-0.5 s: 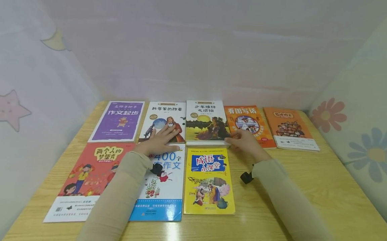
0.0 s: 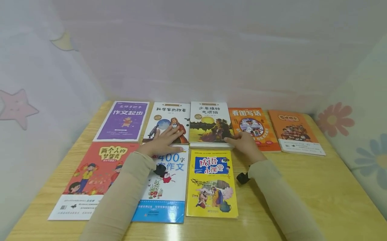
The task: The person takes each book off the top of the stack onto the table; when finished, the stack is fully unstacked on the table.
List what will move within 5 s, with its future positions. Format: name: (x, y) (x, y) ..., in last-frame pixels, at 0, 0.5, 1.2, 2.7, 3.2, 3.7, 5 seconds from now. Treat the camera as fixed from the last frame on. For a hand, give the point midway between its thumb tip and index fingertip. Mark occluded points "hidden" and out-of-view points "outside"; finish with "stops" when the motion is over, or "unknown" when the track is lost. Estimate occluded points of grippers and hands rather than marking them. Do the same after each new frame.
white book with sunset and couple cover: (212, 123) (211, 122) (213, 123) hidden (271, 188) (268, 187) (264, 186)
right hand: (224, 140) (226, 140) (225, 126) unknown

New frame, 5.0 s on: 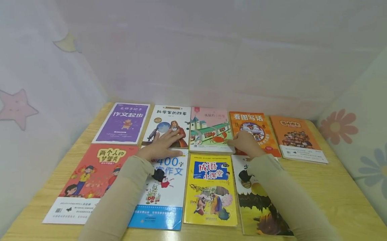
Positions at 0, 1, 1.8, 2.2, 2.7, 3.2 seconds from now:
pink book with red crab cover: (211, 128) (212, 128) (213, 128) (216, 125) (242, 131) (292, 151)
right hand: (224, 145) (221, 143) (224, 133) (231, 130) (262, 143) (315, 163)

